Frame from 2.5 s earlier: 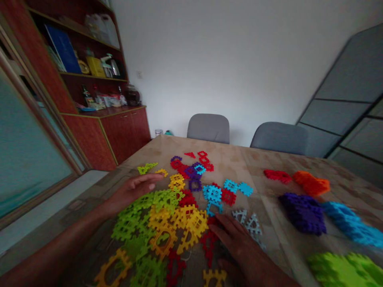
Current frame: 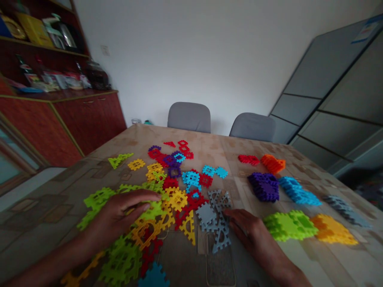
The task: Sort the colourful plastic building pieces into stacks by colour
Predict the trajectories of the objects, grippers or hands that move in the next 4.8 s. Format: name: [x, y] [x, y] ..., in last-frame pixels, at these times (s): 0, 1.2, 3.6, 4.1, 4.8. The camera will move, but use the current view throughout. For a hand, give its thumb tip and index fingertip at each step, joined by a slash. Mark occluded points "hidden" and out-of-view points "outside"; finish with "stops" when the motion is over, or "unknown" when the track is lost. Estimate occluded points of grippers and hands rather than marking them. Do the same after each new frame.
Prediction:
blue solid square piece: [154, 277] hidden [176, 247] [174, 249] [181, 271]
left hand: [150, 203]/[158, 200] [161, 279]/[183, 257] [142, 238]/[153, 236] [139, 223]/[154, 218] [157, 201]/[168, 194]
right hand: [230, 222]/[220, 216] [228, 226]/[218, 216] [192, 257]/[179, 243] [181, 257]/[173, 241] [195, 279]/[179, 260]

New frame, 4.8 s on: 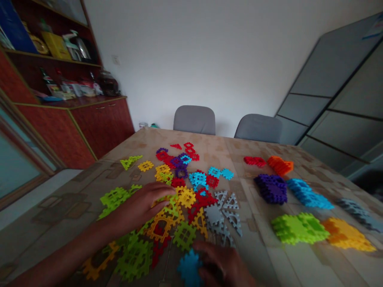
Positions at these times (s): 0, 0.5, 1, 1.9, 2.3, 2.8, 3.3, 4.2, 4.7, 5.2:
blue solid square piece: [190, 268] [192, 275] [191, 271] [207, 203] stops
green square window piece: [184, 235] [184, 235] [184, 235] [184, 235] [202, 242] [211, 234] [193, 267] [192, 275] stops
green square window piece: [135, 257] [135, 257] [135, 260] [162, 255] [167, 265] [195, 269] [145, 261] [154, 256] [192, 255] [187, 258]
left hand: [167, 200]/[176, 194] [148, 201]/[158, 192] [113, 279]/[146, 241] outside/[177, 244] outside/[181, 242] [170, 265]/[194, 262] [131, 257]/[146, 246] [144, 260]/[161, 241] [179, 255]/[194, 239] [124, 207]/[128, 201]
right hand: [204, 277]/[188, 258] outside/[188, 264] outside/[183, 254] [188, 251]/[186, 225] [214, 264]/[201, 233] [223, 258]/[205, 225] [212, 284]/[189, 252] [240, 269]/[212, 247] [213, 281]/[199, 246] [196, 279]/[183, 242]

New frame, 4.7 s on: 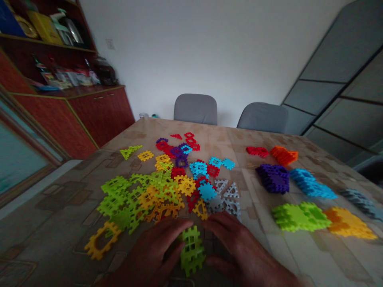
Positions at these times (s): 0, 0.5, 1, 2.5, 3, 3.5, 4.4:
green square window piece: [191, 242] [187, 243] [192, 255] [203, 253] [196, 254] [217, 254] [217, 262]
left hand: [179, 240]/[193, 226] [123, 196]/[128, 190] [131, 230]/[148, 202] [139, 215]/[149, 200] [140, 216]/[149, 200] [148, 217]/[155, 206] unknown
right hand: [211, 264]/[198, 232] [195, 262]/[182, 228] [198, 284]/[182, 235] [210, 283]/[196, 240] [196, 277]/[193, 240] [222, 281]/[211, 236] [219, 272]/[205, 238]

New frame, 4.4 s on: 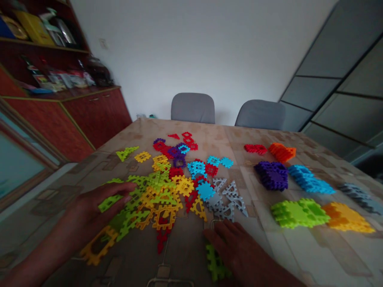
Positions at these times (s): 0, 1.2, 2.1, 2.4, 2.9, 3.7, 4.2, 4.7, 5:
green square window piece: [217, 261] [226, 257] stops
green triangle piece: hidden [163, 197] [164, 196] [165, 197] [167, 200] [170, 202] [171, 202] [178, 224] [184, 256]
right hand: [219, 272]/[204, 238] [229, 241]/[212, 227] [230, 239]/[212, 224] [230, 238]/[212, 224] [230, 238]/[212, 224] [230, 238]/[212, 223] [230, 237]/[212, 222] [232, 235]/[215, 223] [230, 235]/[215, 224]

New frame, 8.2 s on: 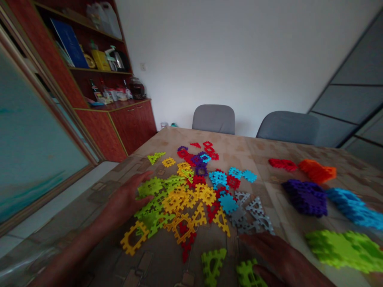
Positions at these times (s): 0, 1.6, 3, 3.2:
left hand: [154, 194]/[154, 173] [145, 183]/[144, 174] [147, 190]/[147, 175] [156, 191]/[153, 170]
right hand: [262, 262]/[238, 242] outside/[239, 264] [261, 278]/[238, 249] [276, 285]/[251, 240]

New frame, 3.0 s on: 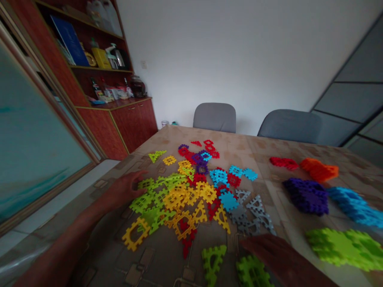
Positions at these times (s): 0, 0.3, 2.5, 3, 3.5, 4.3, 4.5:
green square window piece: [147, 184] [155, 182] [191, 237] [222, 256] [254, 275] [254, 271] [254, 271]
green square window piece: hidden hidden hidden [146, 196] [146, 195] [160, 197] [192, 219]
left hand: [147, 188]/[147, 173] [156, 189]/[153, 167] [181, 227]/[182, 209] [147, 196]/[148, 185] [149, 195]/[147, 184] [156, 206]/[157, 177] [179, 229]/[191, 196]
right hand: [260, 274]/[238, 246] [275, 281]/[251, 237] [191, 254]/[191, 212] unknown

